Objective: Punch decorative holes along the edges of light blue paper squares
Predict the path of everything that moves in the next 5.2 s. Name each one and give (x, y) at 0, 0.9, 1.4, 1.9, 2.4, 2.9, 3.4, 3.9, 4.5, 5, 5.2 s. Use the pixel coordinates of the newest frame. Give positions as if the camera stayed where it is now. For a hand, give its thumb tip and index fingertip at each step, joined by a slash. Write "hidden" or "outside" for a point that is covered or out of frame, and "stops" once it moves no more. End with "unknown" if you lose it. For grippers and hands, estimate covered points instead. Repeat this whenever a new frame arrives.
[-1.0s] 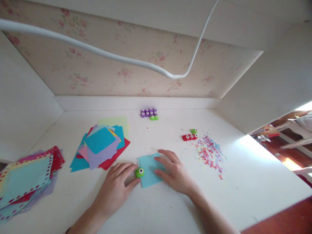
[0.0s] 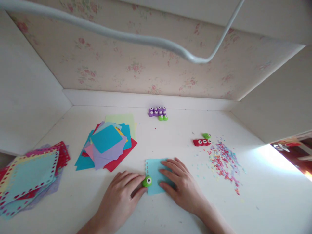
green craft punch: (147, 181) (149, 182) (149, 182) (132, 182) (170, 172) (204, 135) stops
green craft punch: (161, 118) (161, 118) (161, 118) (161, 118) (161, 118) (161, 118) (161, 118) (161, 118) (158, 131) (143, 178) (143, 179)
left hand: (145, 187)/(146, 178) (149, 176)/(149, 181) (149, 176)/(146, 180) (131, 188)/(134, 178) (148, 187)/(147, 171) (144, 186)/(148, 177) (144, 187)/(148, 179) (145, 190)/(152, 184) (147, 187)/(151, 175) (141, 182)/(145, 171) (144, 184)/(147, 172)
right hand: (163, 185)/(158, 173) (162, 186)/(159, 173) (162, 188)/(159, 175) (162, 187)/(159, 175) (174, 172)/(171, 166) (205, 134)/(202, 134) (204, 135)/(204, 132) (173, 124)/(171, 119) (160, 134)/(162, 125) (155, 180)/(151, 163) (164, 177)/(163, 159)

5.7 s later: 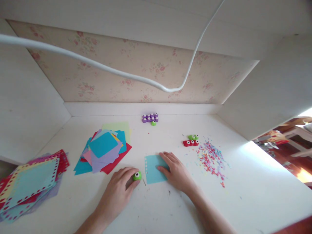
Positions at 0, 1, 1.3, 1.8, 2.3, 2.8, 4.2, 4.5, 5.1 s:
light blue paper square: (156, 169) (155, 169) (154, 170) (150, 170) (149, 171) (149, 171) (150, 170) stops
green craft punch: (137, 176) (139, 176) (140, 177) (140, 179) (140, 179) (141, 180) (141, 179) (142, 180) (126, 181)
left hand: (138, 180)/(138, 171) (138, 179)/(138, 171) (140, 182)/(141, 172) (138, 185)/(138, 173) (138, 185)/(139, 177) (138, 185)/(140, 177) (142, 177)/(144, 177) (141, 178)/(141, 181) (128, 187)/(127, 176)
right hand: (159, 167)/(158, 154) (156, 167)/(159, 157) (156, 167)/(157, 157) (155, 181)/(152, 168) (153, 183)/(149, 173) (152, 182)/(149, 174) (152, 183)/(149, 175) (152, 183)/(149, 175) (154, 181)/(151, 174)

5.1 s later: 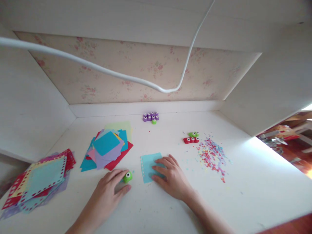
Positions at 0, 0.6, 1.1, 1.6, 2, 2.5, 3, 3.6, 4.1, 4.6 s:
light blue paper square: (152, 167) (152, 168) (152, 168) (152, 168) (152, 168) (152, 169) (161, 161) (157, 166) (155, 167) (154, 167)
green craft punch: (128, 177) (163, 158) (188, 135) stops
green craft punch: (154, 122) (154, 122) (154, 122) (153, 122) (148, 128) (137, 174) (140, 173) (141, 173) (143, 176) (144, 176)
left hand: (130, 182)/(129, 172) (141, 175)/(139, 164) (138, 178)/(141, 173) (140, 182)/(145, 176) (141, 181)/(145, 173) (138, 177)/(137, 164) (138, 176)/(140, 169) (139, 176)/(141, 169) (142, 180)/(144, 170) (140, 180)/(143, 174)
right hand: (154, 177)/(151, 170) (166, 156)/(165, 154) (190, 134)/(188, 133) (155, 123)/(155, 119) (149, 128)/(147, 126) (144, 173)/(142, 158) (162, 165)/(164, 154) (160, 169)/(161, 156) (159, 170)/(159, 157) (159, 176)/(155, 167)

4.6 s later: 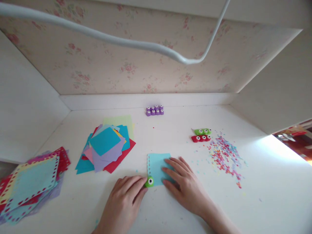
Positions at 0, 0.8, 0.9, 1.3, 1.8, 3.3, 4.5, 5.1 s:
green craft punch: (150, 182) (149, 181) (149, 181) (149, 182) (150, 182) (138, 181) hidden (194, 133)
left hand: (145, 188)/(148, 180) (142, 186)/(147, 184) (142, 186)/(147, 183) (141, 185)/(146, 183) (142, 182)/(145, 179) (137, 192)/(138, 181) (150, 199)/(153, 193) (134, 184)/(140, 178)
right hand: (166, 181)/(161, 171) (166, 181)/(160, 170) (166, 181)/(160, 170) (166, 181)/(160, 170) (166, 181)/(161, 170) (167, 185)/(162, 171) (190, 128)/(191, 128) (159, 115)/(161, 112)

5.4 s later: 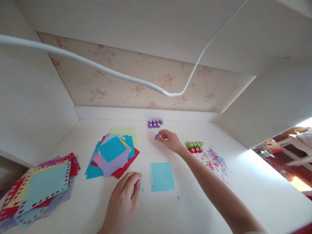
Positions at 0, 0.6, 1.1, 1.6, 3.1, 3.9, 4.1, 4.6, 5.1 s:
light blue paper square: (162, 177) (164, 176) (171, 185) (165, 179) (162, 185) stops
purple craft punch: (158, 137) (148, 183) (150, 184) (148, 180) (148, 181) (150, 180) (150, 181) (149, 183) (135, 179)
left hand: (139, 181)/(142, 175) (149, 189)/(149, 177) (148, 189)/(151, 179) (146, 186)/(147, 176) (149, 184)/(148, 175) (150, 178)/(150, 177) (150, 176)/(149, 181) (150, 177)/(147, 183) (136, 181)/(135, 177)
right hand: (159, 140)/(157, 136) (166, 172)/(165, 156) (174, 169)/(175, 172) (174, 166)/(172, 165) (164, 191)/(160, 178) stops

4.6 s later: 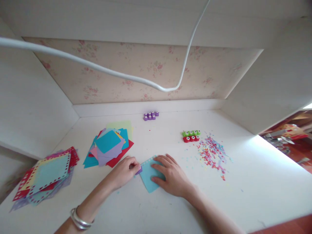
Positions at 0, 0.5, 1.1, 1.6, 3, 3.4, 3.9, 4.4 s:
purple craft punch: (138, 170) (126, 168) (147, 177) (183, 131) (193, 128) stops
purple craft punch: (154, 117) (154, 117) (154, 117) (154, 117) (152, 117) (155, 123) (141, 171) (141, 174)
left hand: (140, 165)/(137, 170) (126, 169)/(127, 166) (146, 181)/(147, 167) (142, 180)/(144, 171) (142, 184)/(150, 181) (147, 184)/(150, 179) (139, 177)/(142, 168) (142, 177)/(145, 164)
right hand: (153, 180)/(150, 168) (154, 179)/(151, 167) (150, 183)/(145, 177) (184, 132)/(184, 131) (151, 120)/(152, 115) (154, 125)/(154, 121) (145, 175)/(140, 162) (154, 162)/(152, 152)

